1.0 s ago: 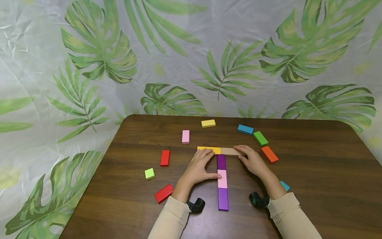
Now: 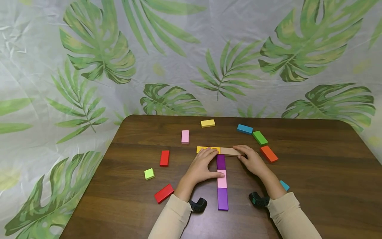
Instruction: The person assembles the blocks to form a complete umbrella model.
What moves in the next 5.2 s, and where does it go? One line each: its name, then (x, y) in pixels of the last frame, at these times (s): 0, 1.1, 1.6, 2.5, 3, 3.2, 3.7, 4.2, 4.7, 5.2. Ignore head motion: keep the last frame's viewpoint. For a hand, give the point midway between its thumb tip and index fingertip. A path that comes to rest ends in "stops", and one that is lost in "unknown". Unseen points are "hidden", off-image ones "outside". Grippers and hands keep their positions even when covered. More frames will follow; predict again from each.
teal wide block: (285, 185) (285, 185) (285, 185) (285, 185) (285, 185) (285, 185) (285, 185) (285, 185) (285, 185) (278, 189)

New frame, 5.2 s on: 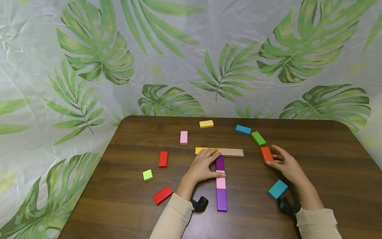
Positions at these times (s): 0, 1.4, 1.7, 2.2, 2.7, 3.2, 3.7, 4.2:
orange block: (267, 155) (265, 157) (265, 156) (263, 153) (257, 150) (252, 148) stops
right hand: (270, 153) (266, 155) (266, 154) (264, 151) (258, 149) (252, 147) stops

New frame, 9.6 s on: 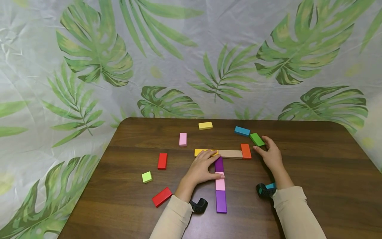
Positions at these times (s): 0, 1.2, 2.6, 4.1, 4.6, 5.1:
green rectangular block: (257, 139) (257, 138) (242, 135) (239, 136) stops
right hand: (260, 140) (263, 140) (247, 136) (244, 136) stops

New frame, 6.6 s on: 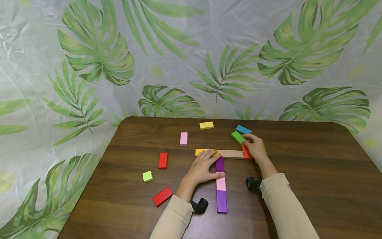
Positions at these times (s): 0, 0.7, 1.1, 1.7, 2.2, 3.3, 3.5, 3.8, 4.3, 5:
blue narrow block: (244, 130) (244, 130) (244, 130) (244, 130) (243, 131) (239, 125) (237, 124) (232, 125) (227, 126) (225, 128)
right hand: (245, 137) (251, 132) (252, 131) (250, 131) (250, 132) (246, 126) (244, 125) (239, 125) (233, 126) (232, 128)

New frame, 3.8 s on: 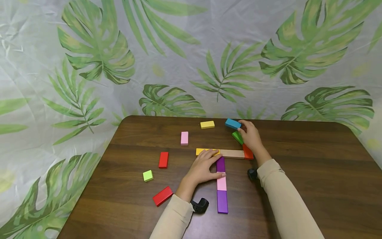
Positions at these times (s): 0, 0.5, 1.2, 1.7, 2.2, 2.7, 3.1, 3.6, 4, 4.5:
blue narrow block: (233, 124) (228, 126) (226, 128) stops
right hand: (240, 125) (235, 126) (233, 128) (234, 128) (232, 128) (232, 129) (233, 129) stops

